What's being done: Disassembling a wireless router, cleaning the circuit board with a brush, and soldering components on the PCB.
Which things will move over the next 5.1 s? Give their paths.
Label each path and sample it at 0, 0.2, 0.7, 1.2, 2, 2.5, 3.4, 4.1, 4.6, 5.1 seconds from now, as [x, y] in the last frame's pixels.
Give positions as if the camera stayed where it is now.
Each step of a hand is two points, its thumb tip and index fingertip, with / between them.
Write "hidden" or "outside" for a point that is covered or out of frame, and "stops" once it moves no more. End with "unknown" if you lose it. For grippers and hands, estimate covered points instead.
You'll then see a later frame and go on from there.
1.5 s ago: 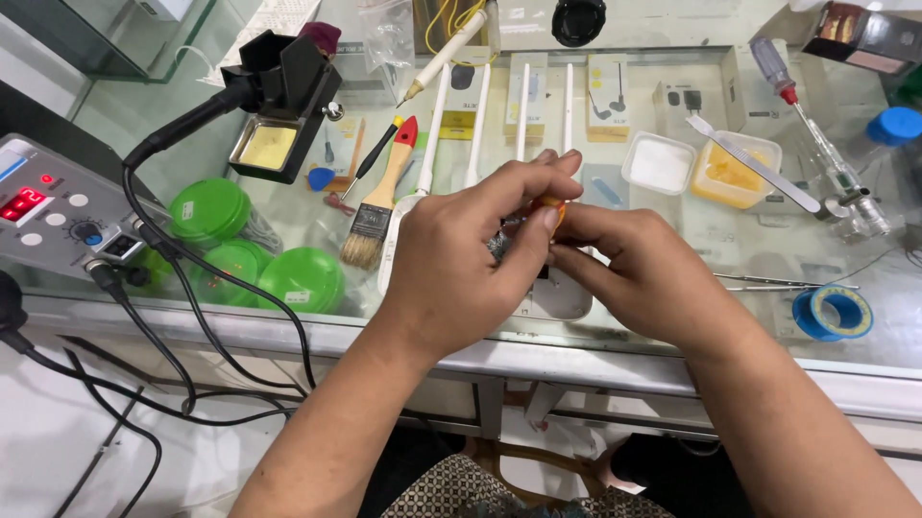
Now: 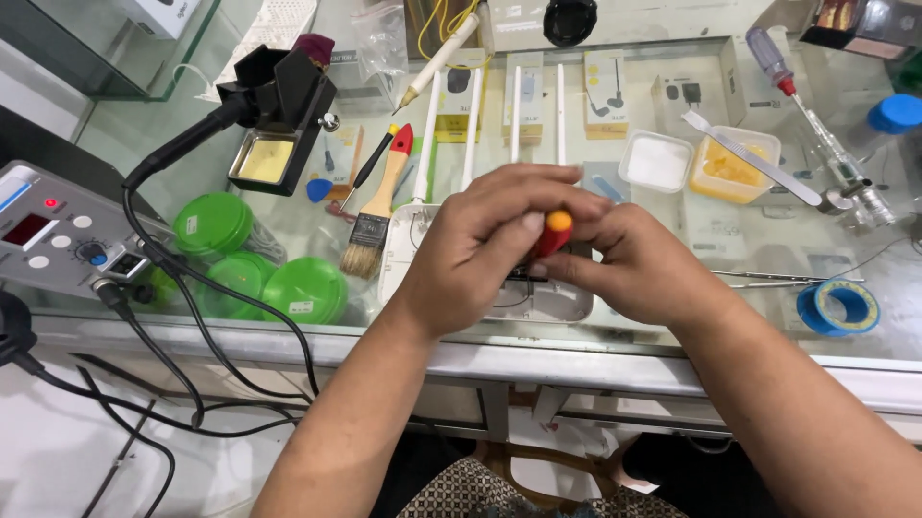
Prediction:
left hand: [537, 219]/[588, 209] [600, 240]/[606, 211] [542, 214]/[552, 195] [526, 234]/[494, 256] [537, 253]/[504, 272] [572, 272]/[515, 276] [556, 271]/[517, 294] [516, 268]/[497, 284] [541, 320]/[512, 313] [673, 207]/[620, 185]
right hand: [538, 269]/[523, 256] [560, 267]/[573, 280] [551, 273]/[532, 202] [552, 337]/[580, 214] [554, 336]/[583, 216] [554, 338]/[583, 219] [554, 337]/[582, 218] [555, 337]/[580, 218] [562, 340]/[582, 221] [559, 340]/[577, 234]

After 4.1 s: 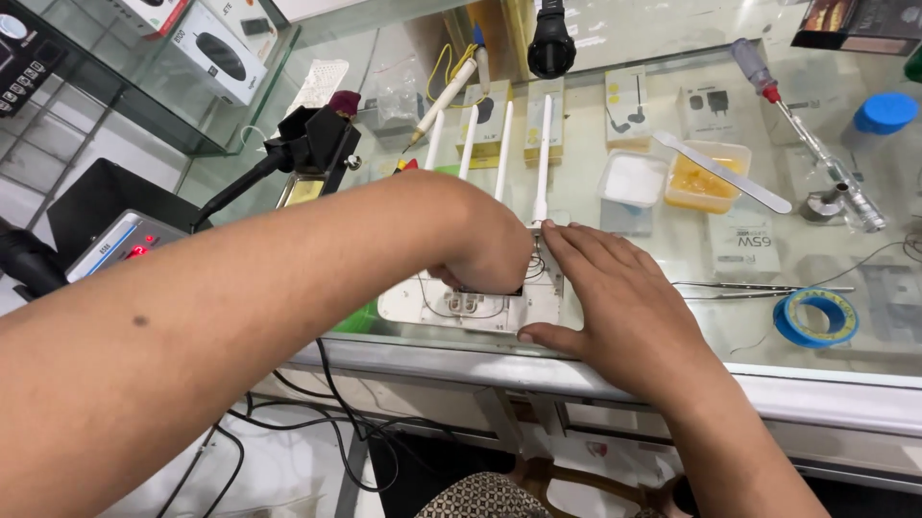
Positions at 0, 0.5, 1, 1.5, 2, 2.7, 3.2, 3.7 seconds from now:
left hand: [465, 272]/[450, 286] [515, 323]/[489, 316] [584, 213]/[556, 197] [473, 183]/[522, 149] [471, 238]/[471, 200] [488, 246]/[480, 215] [468, 222]/[495, 228] [483, 224]/[492, 218]
right hand: [526, 337]/[546, 228] [534, 341]/[547, 231] [527, 339]/[542, 243] [512, 256]/[506, 258] [523, 270]/[528, 259] [515, 266]/[522, 265] [502, 281]/[503, 240] [498, 273]/[494, 255]

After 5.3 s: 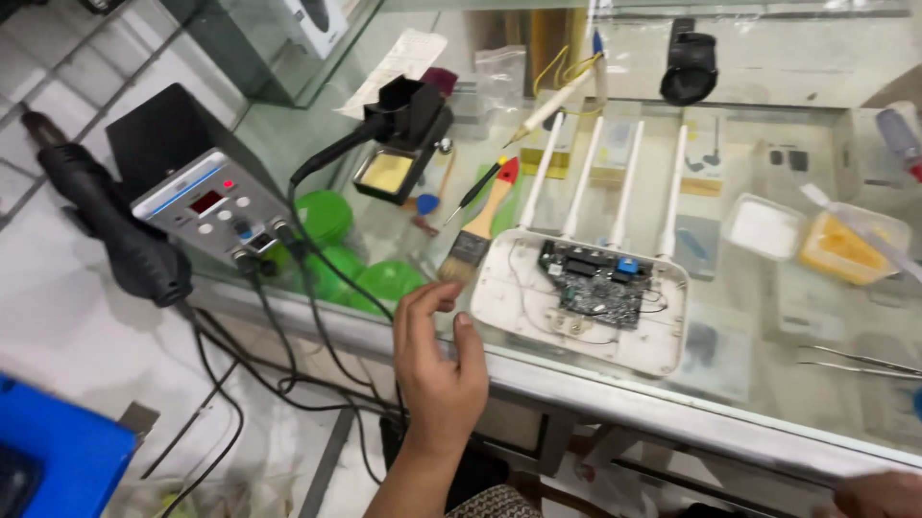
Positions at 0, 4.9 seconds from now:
left hand: [458, 314]/[456, 290] [674, 493]/[690, 472]
right hand: [788, 485]/[863, 514] [705, 475]/[691, 446]

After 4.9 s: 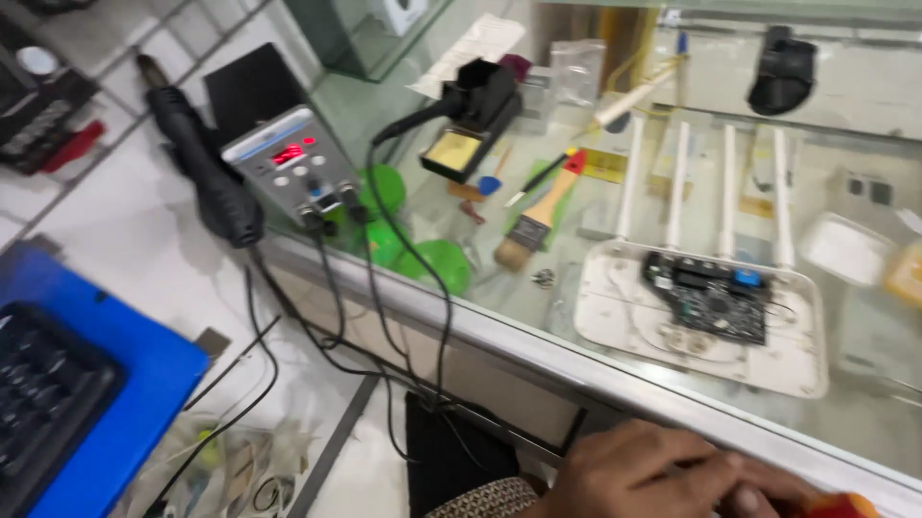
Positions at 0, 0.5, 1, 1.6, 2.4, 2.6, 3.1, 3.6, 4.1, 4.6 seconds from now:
red and yellow screwdriver: [838, 508] [779, 511] [704, 515] [552, 285] [544, 298] [544, 299] [518, 329] [517, 290] [717, 191] [703, 204]
left hand: [718, 484]/[740, 465] [703, 500]/[741, 443] outside/[728, 487] [543, 277]/[539, 267] [542, 290]/[535, 283] [542, 291]/[535, 284] [527, 323]/[517, 309] [519, 285]/[522, 269] [727, 206]/[752, 156] [706, 215]/[727, 165]

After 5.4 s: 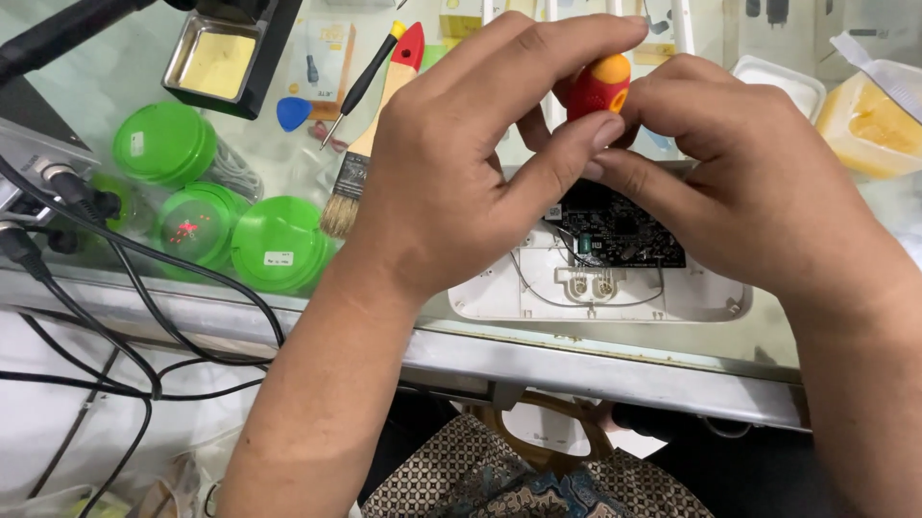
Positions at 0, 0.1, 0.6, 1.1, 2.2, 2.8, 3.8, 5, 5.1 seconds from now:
red and yellow screwdriver: [599, 92] [597, 90] [595, 89] [598, 99] [590, 115] [613, 131] [595, 97] [573, 94] [577, 84]
opened white wireless router with four antennas: [598, 250] [598, 250] [598, 250] [598, 250] [598, 250] [580, 236] [586, 235] [593, 222] [590, 223]
left hand: [612, 108]/[631, 30] [609, 110]/[630, 35] [608, 107]/[629, 35] [595, 113]/[639, 39] [655, 122]/[568, 78] [603, 116]/[694, 96] [586, 76]/[666, 55] [640, 96]/[560, 74] [644, 91]/[570, 75]
right hand: [587, 158]/[596, 151] [587, 158]/[594, 152] [588, 159]/[596, 147] [591, 163]/[590, 139] [585, 159]/[584, 158] [576, 175]/[586, 176] [566, 153]/[567, 125] [558, 159]/[574, 148] [560, 160]/[565, 138]

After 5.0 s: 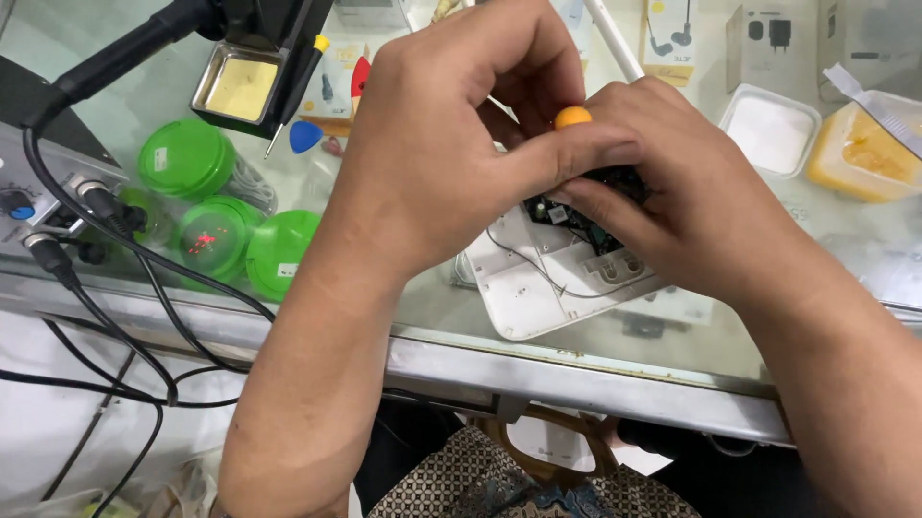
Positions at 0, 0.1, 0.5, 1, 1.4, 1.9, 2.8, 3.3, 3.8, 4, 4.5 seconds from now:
red and yellow screwdriver: [572, 122] [576, 113] [607, 124] [583, 115] [584, 138] [751, 16] [598, 211] [593, 206] [580, 207] [612, 170] [621, 416]
opened white wireless router with four antennas: [591, 240] [588, 242] [596, 243] [597, 242] [601, 239] [635, 240] [603, 233] [580, 241] [575, 236] [571, 245] [633, 238]
left hand: [632, 128]/[558, 107] [635, 124]/[567, 109] [621, 136]/[653, 120] [614, 115]/[645, 73] [593, 120]/[671, 46] [567, 74]/[621, 9] [497, 267]/[502, 261] [543, 352]/[509, 309] [571, 346]/[539, 326] [571, 348]/[539, 331] [649, 454]/[642, 364]
right hand: [560, 180]/[575, 170] [561, 181]/[566, 161] [551, 189]/[561, 153] [560, 185]/[559, 165] [549, 186]/[583, 172] [674, 61]/[682, 84] [616, 254]/[647, 241] [608, 250]/[646, 236] [644, 216]/[657, 227] [641, 210]/[678, 207] [667, 449]/[646, 391]

